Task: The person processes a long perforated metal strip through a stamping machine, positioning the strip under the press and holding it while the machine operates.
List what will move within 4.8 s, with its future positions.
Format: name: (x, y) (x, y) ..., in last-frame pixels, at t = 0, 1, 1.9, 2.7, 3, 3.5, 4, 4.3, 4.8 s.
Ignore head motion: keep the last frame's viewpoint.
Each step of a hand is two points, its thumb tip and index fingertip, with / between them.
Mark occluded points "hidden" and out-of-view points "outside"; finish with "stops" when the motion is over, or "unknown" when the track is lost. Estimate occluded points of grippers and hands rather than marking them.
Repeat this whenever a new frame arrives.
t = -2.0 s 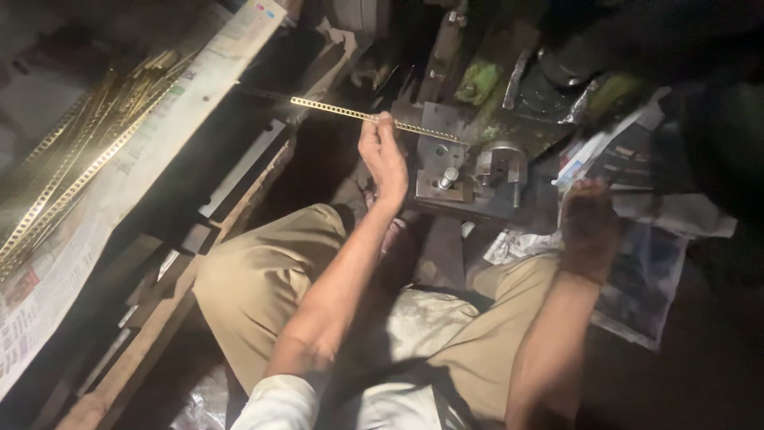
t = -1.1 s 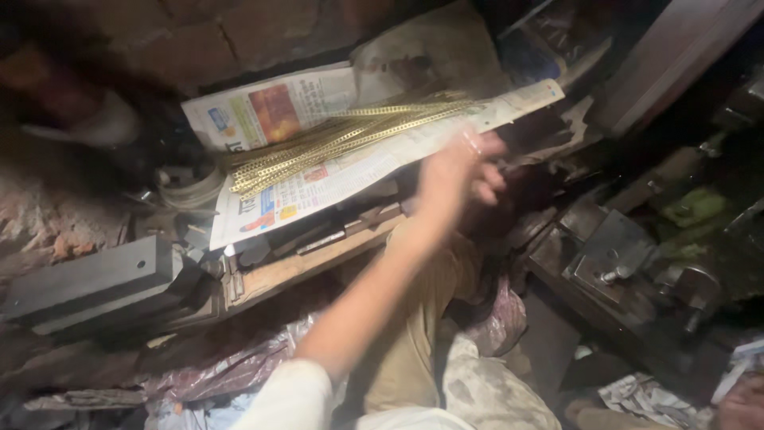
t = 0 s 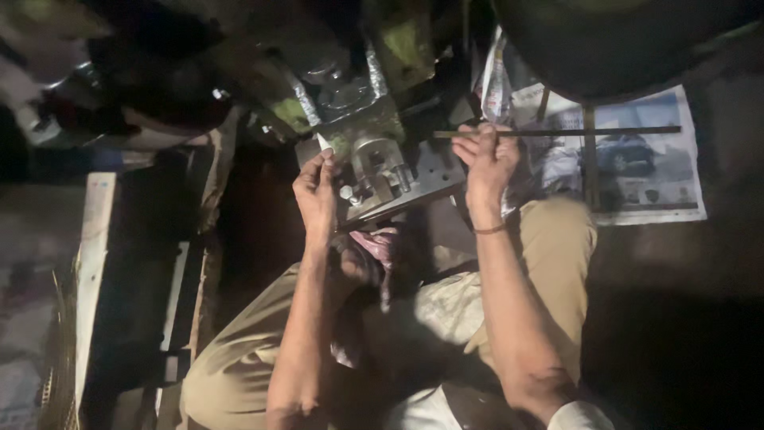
long brass strip: (557, 133) (501, 76) (482, 86) (467, 91) (470, 93) (458, 100) (450, 109) (457, 101) (455, 98)
left hand: (329, 160)/(332, 152) (333, 146)/(334, 138) (287, 159)/(279, 151) (372, 325)/(378, 282) (366, 333)/(370, 288) (340, 365)/(338, 318) (344, 348)/(337, 311) (225, 257)/(226, 231) (285, 172)/(283, 168)
right hand: (489, 127)/(484, 126) (460, 88)/(449, 98) (458, 89)/(449, 98) (447, 97)/(439, 103) (446, 98)/(439, 105) (434, 105)/(432, 112) (428, 114)/(427, 120) (429, 111)/(432, 118) (425, 108)/(425, 113)

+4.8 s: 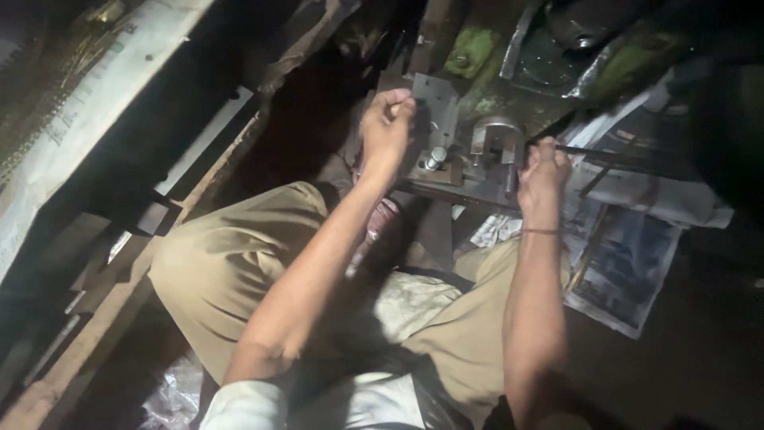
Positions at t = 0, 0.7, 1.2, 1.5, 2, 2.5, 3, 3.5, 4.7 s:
long brass strip: (580, 150) (574, 146) (578, 135) (574, 132) (574, 134) (579, 130) (578, 140) (569, 157) (564, 165)
left hand: (410, 104)/(406, 97) (407, 99)/(406, 91) (403, 101)/(407, 97) (405, 98)/(407, 97) (404, 101)/(407, 101) (404, 98)/(408, 98) (410, 103)/(414, 102) (445, 118)/(441, 131) (443, 131)/(439, 138)
right hand: (548, 137)/(543, 141) (525, 148)/(531, 147) (539, 138)/(546, 123) (530, 145)/(537, 125) (531, 136)/(540, 132) (536, 143)/(541, 125) (539, 146)/(546, 133) (576, 157)/(564, 142) (579, 158)/(558, 159)

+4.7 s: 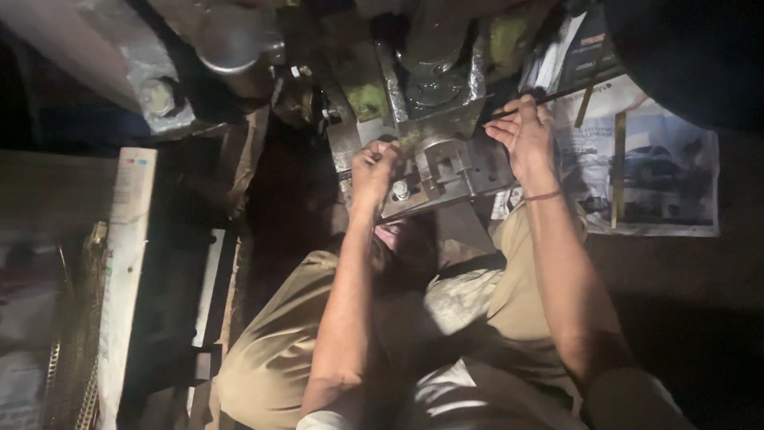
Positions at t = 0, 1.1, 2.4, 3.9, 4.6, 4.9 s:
long brass strip: (519, 109) (510, 111) (502, 117) (502, 112) (496, 116) (493, 118)

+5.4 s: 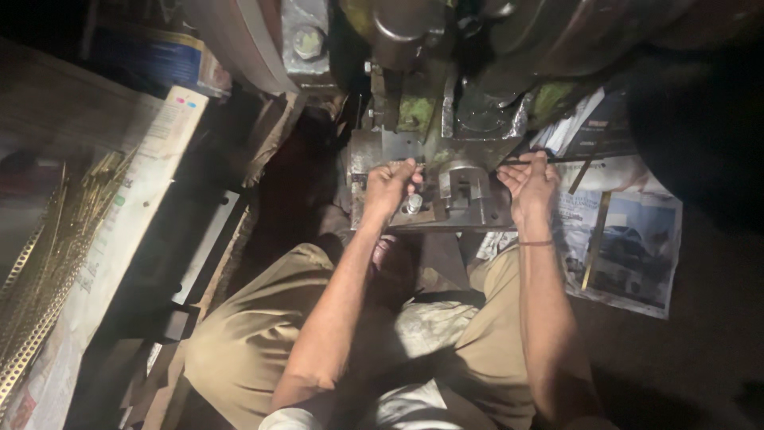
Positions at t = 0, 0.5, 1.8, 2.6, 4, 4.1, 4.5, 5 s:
long brass strip: (513, 162) (509, 164) (504, 163) (500, 162) (480, 156) stops
right hand: (542, 154)/(525, 159) (539, 156)/(523, 161) (541, 154)/(525, 161) (547, 149)/(530, 155) (532, 162)/(521, 152) (510, 166)/(513, 153) (531, 155)/(528, 153) (536, 152)/(523, 155)

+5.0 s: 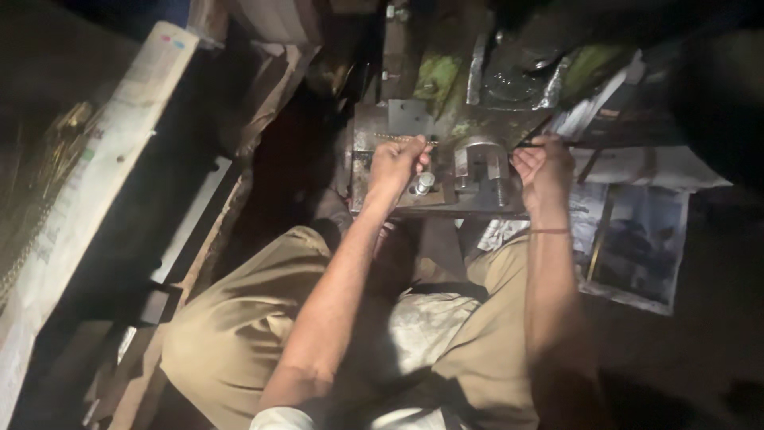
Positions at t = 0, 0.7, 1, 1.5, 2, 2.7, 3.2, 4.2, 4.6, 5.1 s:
long brass strip: (494, 143) (488, 141) (484, 142) (483, 140) (481, 140) (474, 138) (470, 138) (468, 143) (462, 143) (459, 140)

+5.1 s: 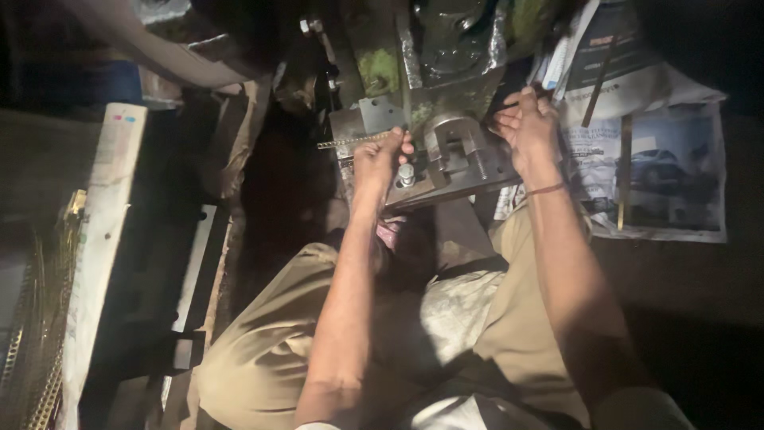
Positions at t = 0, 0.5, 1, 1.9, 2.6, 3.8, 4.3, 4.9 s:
long brass strip: (431, 127) (425, 126) (422, 129) (416, 131) (409, 135) (408, 136) stops
right hand: (526, 91)/(511, 104) (536, 85)/(516, 97) (530, 89)/(514, 101) (526, 91)/(511, 102) (521, 91)/(507, 102) (515, 94)/(508, 104) stops

